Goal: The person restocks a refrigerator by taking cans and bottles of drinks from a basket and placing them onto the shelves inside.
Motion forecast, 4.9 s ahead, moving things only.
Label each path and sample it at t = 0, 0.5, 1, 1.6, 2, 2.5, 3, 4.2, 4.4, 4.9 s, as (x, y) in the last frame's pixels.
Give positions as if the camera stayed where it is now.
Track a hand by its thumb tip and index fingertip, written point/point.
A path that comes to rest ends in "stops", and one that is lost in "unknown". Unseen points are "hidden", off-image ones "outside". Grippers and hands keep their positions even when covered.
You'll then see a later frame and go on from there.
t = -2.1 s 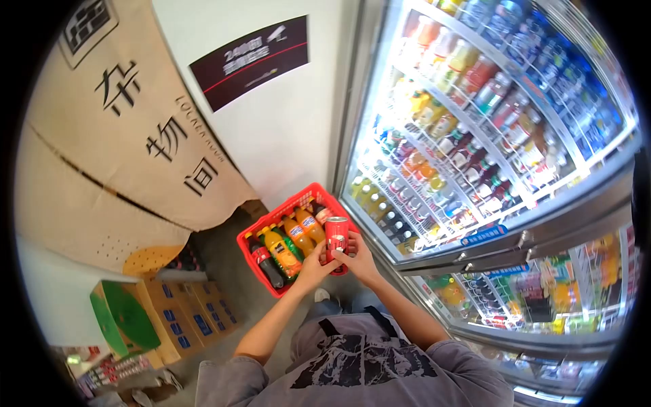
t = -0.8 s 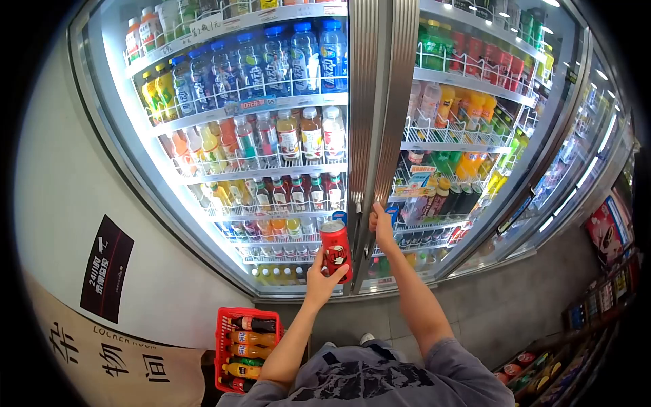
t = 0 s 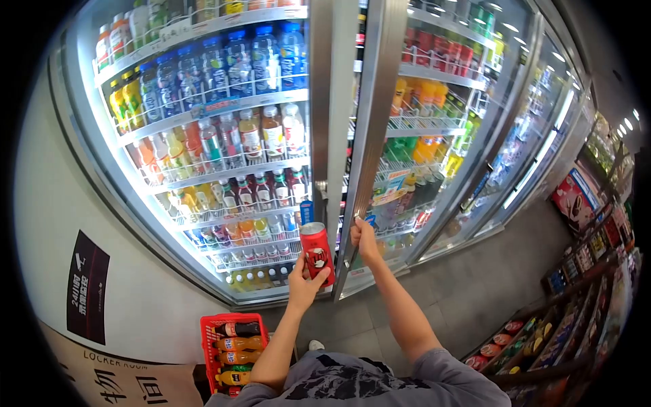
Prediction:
red cola can: (317, 254) (394, 283) (463, 312) (488, 283) (473, 193) (471, 175) (481, 98) (425, 44) stops
glass refrigerator door: (425, 163) (431, 202) (477, 246) (532, 230) stops
left hand: (328, 270)/(310, 249) (395, 299)/(376, 271) (455, 325)/(444, 295) (478, 297)/(470, 271) (459, 204)/(455, 190) (457, 185)/(456, 174) (468, 111)/(465, 92) (418, 49)/(411, 39) (418, 49)/(410, 34) (430, 84)/(430, 67)
right hand: (360, 218)/(363, 236) (420, 282)/(415, 299) (495, 318)/(486, 323) (491, 299)/(499, 288) (470, 206)/(474, 194) (469, 190)/(472, 183) (476, 113)/(479, 106) (428, 52)/(432, 48) (430, 56)/(434, 48) (445, 91)/(450, 77)

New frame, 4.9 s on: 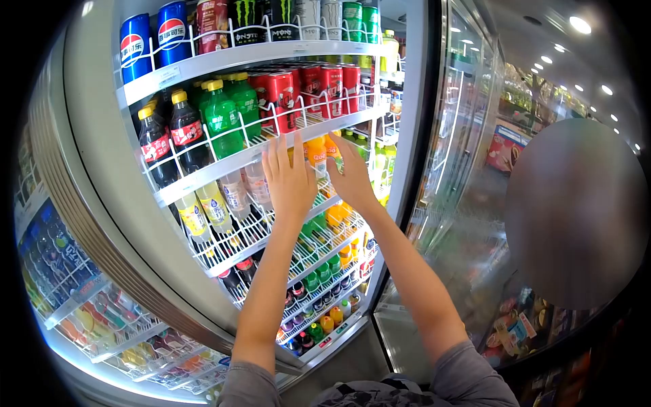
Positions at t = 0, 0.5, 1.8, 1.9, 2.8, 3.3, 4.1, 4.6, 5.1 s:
left hand: (306, 162)/(297, 135) (337, 275)/(323, 252) outside outside outside outside outside outside outside
right hand: (332, 162)/(334, 135) (358, 284)/(358, 263) outside outside outside outside outside outside (268, 367)/(267, 357)

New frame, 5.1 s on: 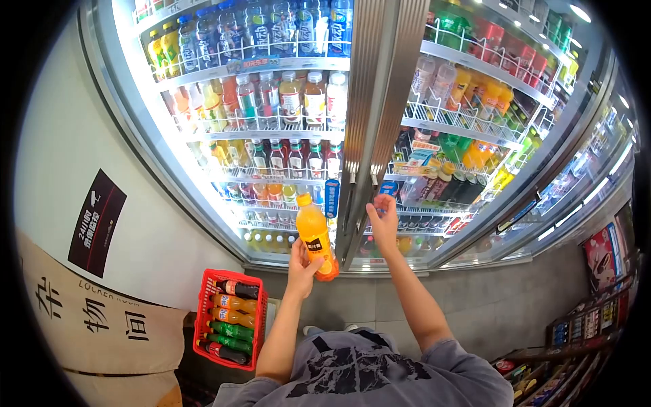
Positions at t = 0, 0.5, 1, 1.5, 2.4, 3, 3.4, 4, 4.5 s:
glass refrigerator door: (463, 163) (457, 157) (457, 173) (488, 191) (561, 274) stops
orange juice bottle with black label: (315, 239) (320, 256) (298, 265) (345, 280) (458, 347) (475, 282) (481, 177) (488, 101) (482, 90)
left hand: (323, 259)/(309, 235) (325, 280)/(311, 251) (299, 288)/(289, 259) (342, 305)/(338, 272) (448, 366)/(456, 336) (466, 293)/(467, 270) (475, 183)/(472, 167) (476, 106)/(476, 94) (474, 92)/(473, 80)
right hand: (370, 206)/(373, 199) (363, 191)/(363, 202) (369, 211)/(365, 222) (403, 286)/(398, 299) (502, 391)/(503, 387) (475, 298)/(487, 283) (484, 190)/(491, 183) (496, 115)/(501, 106) (479, 102)/(489, 94)

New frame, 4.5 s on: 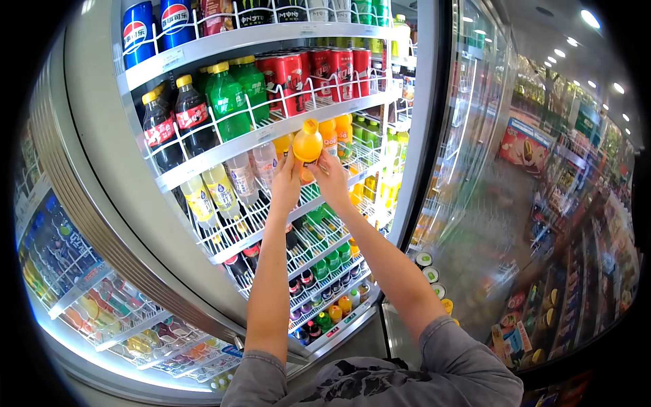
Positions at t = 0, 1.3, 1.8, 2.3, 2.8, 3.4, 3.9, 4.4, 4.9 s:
orange juice bottle with black label: (307, 151) (301, 164) stops
left hand: (298, 163)/(291, 146) (312, 243)/(301, 220) (333, 359)/(319, 344) outside outside unknown
right hand: (312, 167)/(319, 148) (326, 251)/(322, 233) (333, 338)/(322, 327) outside outside outside outside outside outside

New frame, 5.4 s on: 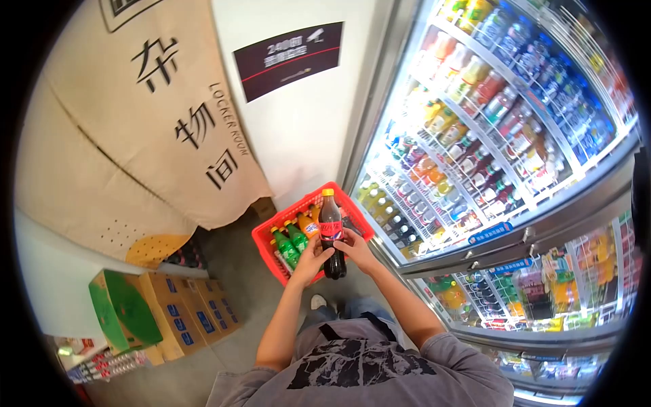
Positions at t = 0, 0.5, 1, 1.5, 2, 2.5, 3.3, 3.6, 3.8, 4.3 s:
glass refrigerator door: (534, 293) (534, 293) (534, 293) (552, 280) (552, 284) (540, 306) (526, 369) (510, 400) outside outside
cola bottle with yellow cap and red label: (332, 234) (428, 237) (495, 255) (503, 271) (483, 266) (488, 283) (481, 392) outside outside (496, 398)
left hand: (332, 250)/(325, 232) (434, 258)/(429, 231) (496, 277)/(496, 247) (502, 291)/(505, 264) (479, 288)/(483, 256) (480, 302)/(488, 271) (463, 405)/(486, 380) outside/(479, 406) outside (480, 405)/(500, 386)
right hand: (335, 243)/(336, 229) (432, 251)/(433, 236) (532, 267)/(524, 261) (523, 249)/(515, 259) (519, 252)/(512, 258) (501, 300)/(495, 304) outside outside outside (487, 406)/(496, 398)

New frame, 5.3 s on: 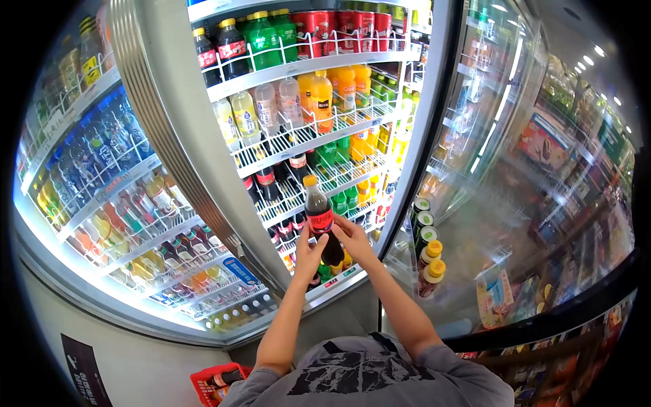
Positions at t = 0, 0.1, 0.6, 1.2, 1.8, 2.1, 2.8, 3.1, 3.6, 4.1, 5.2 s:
cola bottle with yellow cap and red label: (321, 221) (319, 219) (297, 193) (273, 181) (270, 189) (270, 184) (271, 189) (271, 189) (271, 189) (271, 189) hidden
left hand: (326, 235)/(313, 217) (325, 234)/(312, 217) (302, 212)/(286, 197) (276, 192)/(259, 180) (274, 198)/(256, 191) (273, 194)/(256, 188) (301, 221)/(287, 210) (305, 234)/(296, 220) (301, 289)/(291, 278) (239, 357)/(223, 349) outside
right hand: (334, 226)/(332, 214) (330, 226)/(329, 212) (311, 205)/(306, 188) (284, 186)/(280, 172) (282, 194)/(277, 179) (280, 195)/(278, 178) (313, 232)/(316, 209) (329, 237)/(327, 220) (335, 263)/(324, 258) (248, 318)/(240, 313) (200, 400)/(194, 399)

